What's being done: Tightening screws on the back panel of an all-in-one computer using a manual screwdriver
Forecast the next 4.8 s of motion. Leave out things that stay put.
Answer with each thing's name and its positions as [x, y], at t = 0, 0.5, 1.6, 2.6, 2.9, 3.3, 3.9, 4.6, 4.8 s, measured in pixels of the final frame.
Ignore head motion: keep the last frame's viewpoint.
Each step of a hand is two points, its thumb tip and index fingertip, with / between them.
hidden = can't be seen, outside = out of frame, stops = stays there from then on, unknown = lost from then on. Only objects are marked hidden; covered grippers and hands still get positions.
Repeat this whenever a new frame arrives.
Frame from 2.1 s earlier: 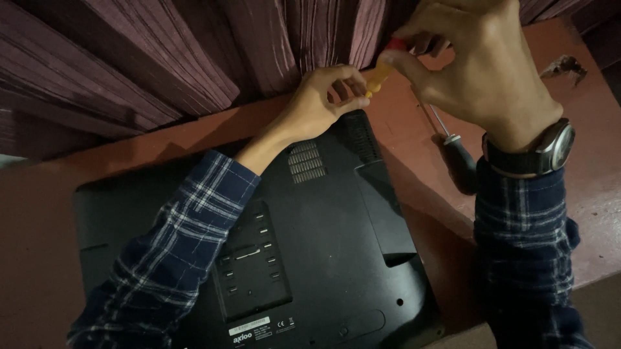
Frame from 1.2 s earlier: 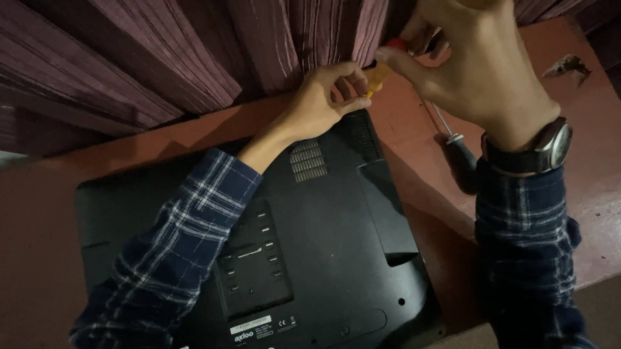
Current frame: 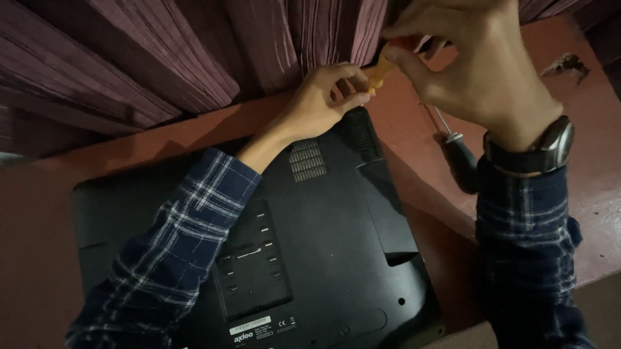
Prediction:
right hand: [386, 42]/[388, 35] [376, 47]/[393, 36] [381, 44]/[399, 37] [383, 46]/[401, 39] [386, 42]/[412, 29] [369, 49]/[414, 46] [372, 51]/[405, 39] [379, 40]/[392, 34] [370, 59]/[399, 41]

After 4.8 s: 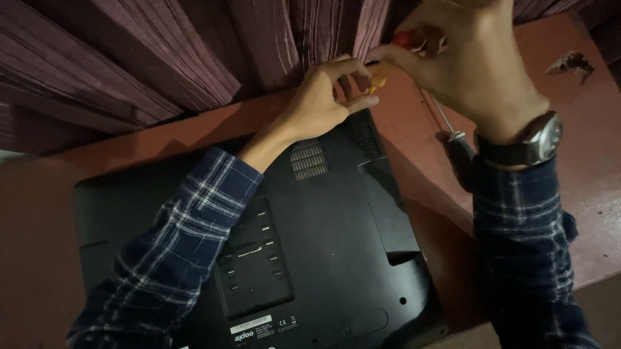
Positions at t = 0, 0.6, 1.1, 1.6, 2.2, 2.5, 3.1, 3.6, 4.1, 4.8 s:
right hand: [372, 56]/[402, 38] [398, 52]/[385, 42] [371, 51]/[407, 44] [381, 39]/[393, 34] [365, 54]/[402, 39] [390, 35]/[393, 31] [381, 34]/[410, 36] [391, 33]/[387, 34] [389, 26]/[387, 37] [381, 32]/[389, 39]

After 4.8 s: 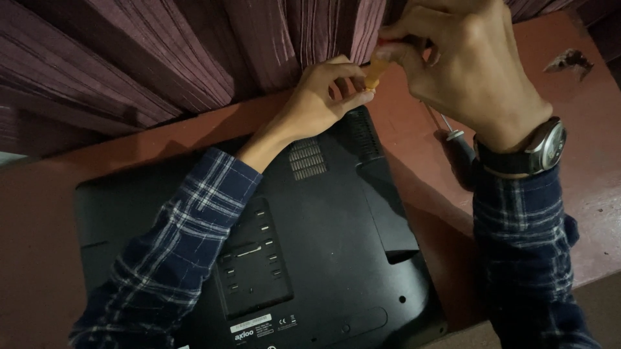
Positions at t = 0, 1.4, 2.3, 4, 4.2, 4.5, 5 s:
yellow screwdriver with red cap: [376, 71] [376, 71] [354, 96] [331, 186] [352, 173] [350, 174] [336, 182]
left hand: [374, 95]/[376, 88] [374, 96]/[375, 91] [248, 195]/[248, 196] [231, 272]/[233, 260] [230, 275]/[232, 262] [229, 272]/[226, 266] [230, 269]/[221, 268]
right hand: [378, 31]/[386, 39] [381, 33]/[388, 45] [357, 102]/[363, 70] [347, 188]/[348, 126] [379, 183]/[383, 123] [383, 193]/[383, 115] [360, 185]/[350, 138]

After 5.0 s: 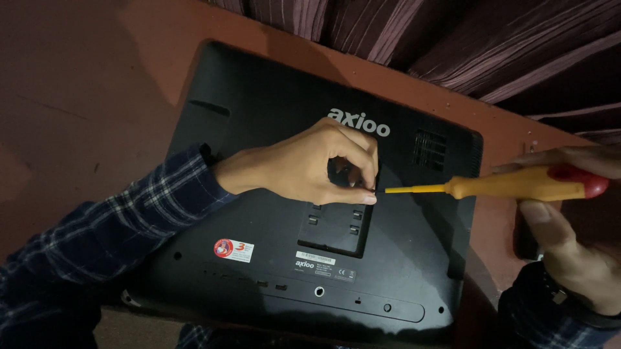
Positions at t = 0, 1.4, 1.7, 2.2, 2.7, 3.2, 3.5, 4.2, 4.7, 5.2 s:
yellow screwdriver with red cap: [493, 185] [418, 25] [436, 6] [417, 12] [394, 29] [386, 30] [386, 34] [372, 46] [372, 46] [369, 38]
small black screw: [375, 191] [342, 80] [358, 57] [355, 68] [351, 60] hidden hidden hidden hidden hidden
left hand: [376, 204]/[368, 198] [345, 89]/[350, 78] [357, 66]/[366, 58] [335, 66]/[357, 69] [339, 54]/[355, 66] [337, 57]/[352, 68] [335, 59]/[348, 72] [333, 74]/[341, 84] [333, 78]/[326, 85] [333, 75]/[338, 85]
right hand: [522, 200]/[546, 158] [409, 22]/outside [429, 1]/outside [418, 15]/outside [391, 40]/outside [386, 43]/outside [385, 53]/[413, 8] [382, 63]/[391, 20] [371, 67]/[391, 21] [365, 60]/[388, 12]

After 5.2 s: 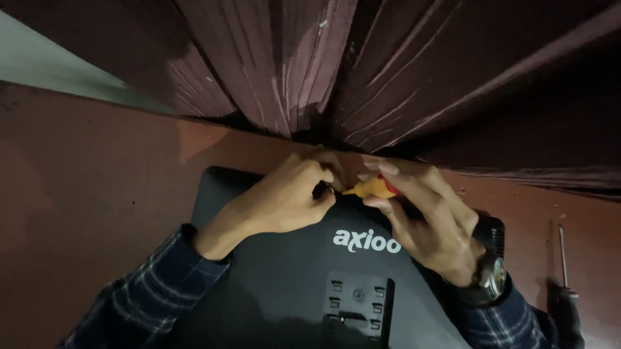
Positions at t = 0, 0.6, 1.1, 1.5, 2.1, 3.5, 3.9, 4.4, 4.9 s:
yellow screwdriver with red cap: [369, 188] [368, 213] [367, 220] [373, 217] [368, 192] stops
left hand: [334, 192]/[340, 197] [337, 192]/[318, 211] [345, 190]/[328, 207] [349, 198]/[316, 215] [369, 205]/[352, 186] [367, 212]/[358, 189] [360, 212]/[363, 193] stops
right hand: [366, 204]/[388, 169] [359, 217]/[375, 185] [350, 222]/[365, 191] [373, 219]/[367, 190] [381, 194]/[371, 171] [373, 202]/[384, 178] [373, 203]/[389, 183] [382, 204]/[387, 186] [384, 206]/[390, 186]

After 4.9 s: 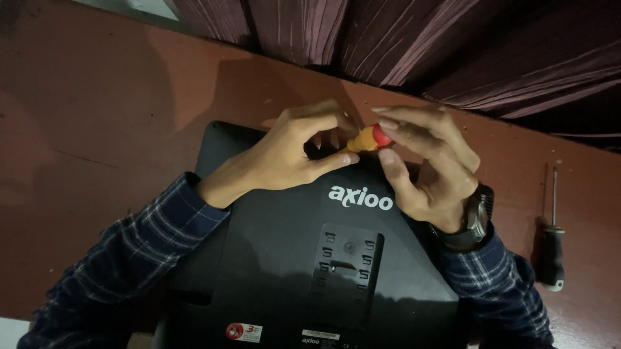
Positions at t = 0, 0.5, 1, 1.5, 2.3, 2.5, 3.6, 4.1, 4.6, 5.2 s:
left hand: [358, 162]/[362, 140] [359, 162]/[357, 145] [360, 165]/[368, 147] [359, 167]/[364, 148] [357, 163]/[361, 142] [357, 161]/[362, 145] [359, 162]/[359, 142] [361, 162]/[351, 150] stops
right hand: [380, 147]/[386, 129] [362, 157]/[407, 129] [362, 163]/[408, 136] [361, 157]/[390, 128] [369, 154]/[385, 133] [372, 152]/[387, 136] [374, 151]/[380, 130] [369, 149]/[374, 125] [364, 148]/[376, 123] [361, 151]/[375, 125]

